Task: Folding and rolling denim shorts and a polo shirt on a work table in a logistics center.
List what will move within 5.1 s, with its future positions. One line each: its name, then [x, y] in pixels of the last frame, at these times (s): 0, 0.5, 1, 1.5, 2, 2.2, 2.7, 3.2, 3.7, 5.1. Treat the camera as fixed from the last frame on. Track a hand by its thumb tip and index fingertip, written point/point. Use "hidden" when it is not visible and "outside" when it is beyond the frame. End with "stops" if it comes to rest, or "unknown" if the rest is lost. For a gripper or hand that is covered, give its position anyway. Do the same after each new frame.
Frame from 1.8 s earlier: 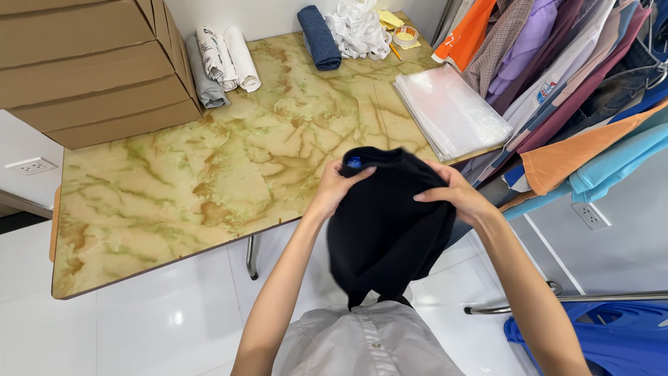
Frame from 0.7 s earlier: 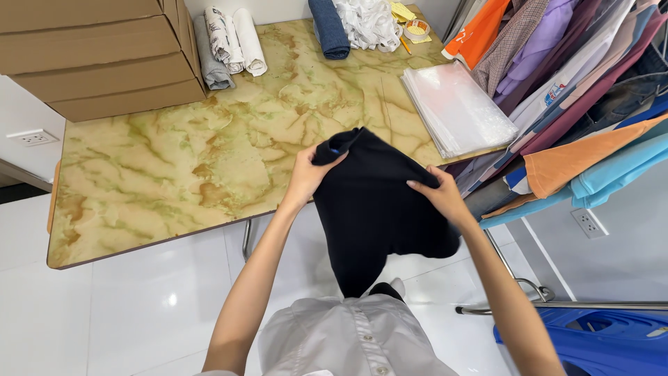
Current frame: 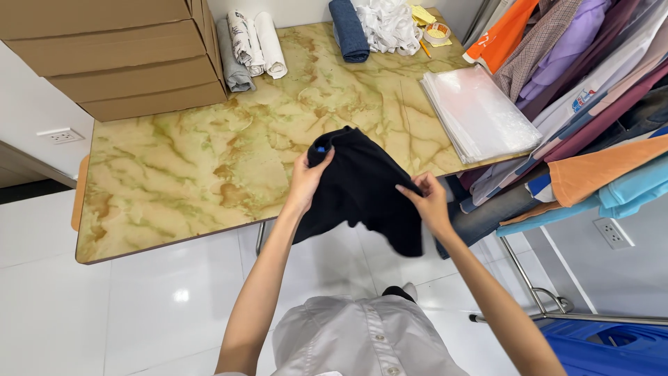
black polo shirt: [360, 188] [361, 195] [369, 192] [383, 178] [373, 135] [363, 133] [362, 143] [353, 126] [355, 132] [354, 141]
left hand: [341, 146]/[337, 148] [378, 161]/[372, 160] [341, 151]/[336, 157] [346, 129]/[341, 137] [334, 96]/[329, 98] [324, 93]/[321, 97] [309, 108]/[304, 99] [345, 103]/[335, 84] [351, 110]/[342, 100] [396, 138]/[395, 142]
right hand: [398, 187]/[417, 187] [369, 224]/[375, 215] [423, 190]/[425, 194] [434, 166]/[435, 167] [407, 101]/[408, 101] [390, 99]/[391, 98] [372, 102]/[376, 104] [397, 89]/[414, 86] [404, 115]/[412, 121] [408, 128]/[416, 134]

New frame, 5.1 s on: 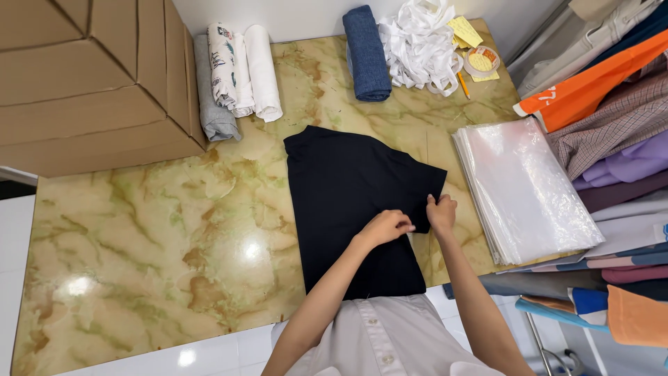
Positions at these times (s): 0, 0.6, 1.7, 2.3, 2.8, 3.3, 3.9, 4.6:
black polo shirt: [360, 209] [340, 209] [341, 203] [342, 205] [346, 223] [348, 224] [346, 226] [350, 230]
left hand: [413, 227]/[411, 227] [315, 181]/[317, 188] [292, 168]/[282, 159] [289, 133]/[296, 136] [289, 177]/[292, 179] [306, 192]/[293, 193] [299, 197]/[289, 166] [304, 203]/[307, 200]
right hand: [430, 195]/[439, 200] [335, 210]/[339, 199] [373, 135]/[386, 125] [372, 148]/[372, 143] [386, 166]/[385, 156] [373, 162]/[382, 164] [372, 181]/[372, 167] [385, 194]/[376, 182]

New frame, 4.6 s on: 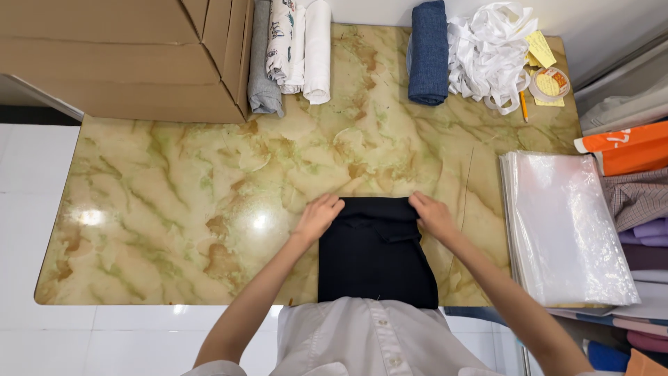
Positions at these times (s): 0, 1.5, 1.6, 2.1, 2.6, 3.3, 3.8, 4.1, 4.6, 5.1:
black polo shirt: [376, 249] [376, 235] [377, 234] [376, 236] [375, 231] [374, 228] [373, 226] [372, 229] [372, 238] [373, 241]
left hand: [335, 212]/[339, 209] [329, 171]/[341, 156] [331, 168]/[340, 156] [338, 199]/[337, 182] [346, 200]/[337, 181] [364, 187]/[359, 160] [370, 181]/[361, 156] [360, 187]/[361, 163] [355, 190]/[356, 179] [372, 205]/[367, 182]
right hand: [419, 218]/[413, 205] [414, 181]/[410, 165] [413, 179]/[407, 164] [411, 186]/[407, 175] [363, 188]/[363, 162] [369, 174]/[361, 166] [374, 180]/[376, 160] [375, 185]/[375, 162] [375, 204]/[379, 181] [376, 205]/[375, 186]

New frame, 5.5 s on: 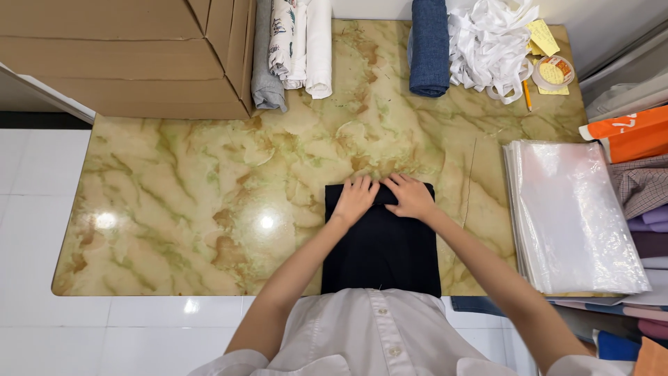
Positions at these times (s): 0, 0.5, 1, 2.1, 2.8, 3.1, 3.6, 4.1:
left hand: [372, 200]/[373, 182] [364, 212]/[371, 182] [363, 190]/[371, 175] [374, 206]/[366, 177] [365, 211]/[357, 172] [341, 208]/[309, 181] [333, 208]/[305, 187] [371, 207]/[369, 186]
right hand: [384, 208]/[384, 184] [387, 209]/[387, 186] [394, 205]/[389, 174] [399, 200]/[395, 178] [398, 209]/[390, 182] [395, 209]/[391, 185] [385, 209]/[386, 184] [381, 212]/[388, 187]

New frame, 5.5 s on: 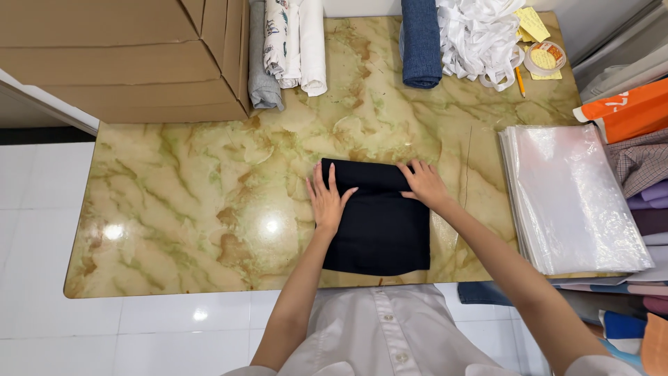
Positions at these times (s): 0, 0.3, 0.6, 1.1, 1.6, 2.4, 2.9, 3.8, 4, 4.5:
black polo shirt: [375, 214] [372, 203] [368, 201] [371, 194] [371, 196] [368, 193] [369, 192] [372, 192] [370, 191] [366, 192]
left hand: [356, 187]/[332, 162] [355, 176]/[339, 148] [385, 196]/[387, 186] [395, 219]/[401, 202] [371, 207]/[369, 192] [350, 197]/[346, 194] [399, 212]/[396, 199] [322, 197]/[317, 202] [315, 187]/[312, 189] [352, 204]/[360, 170]
right hand: [402, 193]/[399, 164] [394, 173]/[396, 158] [389, 184]/[393, 162] [390, 172]/[390, 152] [388, 178]/[387, 164] [378, 184]/[377, 173] [374, 184]/[373, 159] [381, 179]/[376, 167] [380, 182]/[377, 164] [373, 203]/[368, 186]

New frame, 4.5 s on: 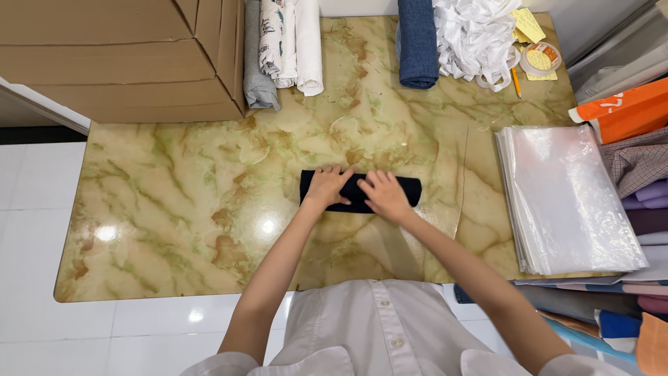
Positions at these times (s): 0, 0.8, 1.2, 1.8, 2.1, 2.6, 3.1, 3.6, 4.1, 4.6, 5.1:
black polo shirt: [360, 191] [361, 191] [365, 198] [362, 200] [357, 193] [370, 144] [344, 119] [343, 118] [289, 34] [294, 22] [294, 23]
left hand: [346, 204]/[354, 169] [357, 210]/[355, 178] [352, 216]/[354, 187] [331, 219]/[327, 190] [321, 211]/[319, 184] [338, 177]/[328, 169] [357, 155]/[323, 146] [355, 146]/[330, 142] [309, 72]/[279, 69] [306, 59]/[281, 39] [308, 60]/[281, 47]
right hand: [367, 202]/[362, 185] [374, 204]/[371, 176] [371, 220]/[364, 184] [383, 218]/[386, 183] [386, 213]/[385, 177] [368, 177]/[397, 165] [364, 150]/[356, 147] [369, 152]/[364, 130] [363, 152]/[361, 131] [363, 146]/[359, 125] [361, 146]/[357, 125]

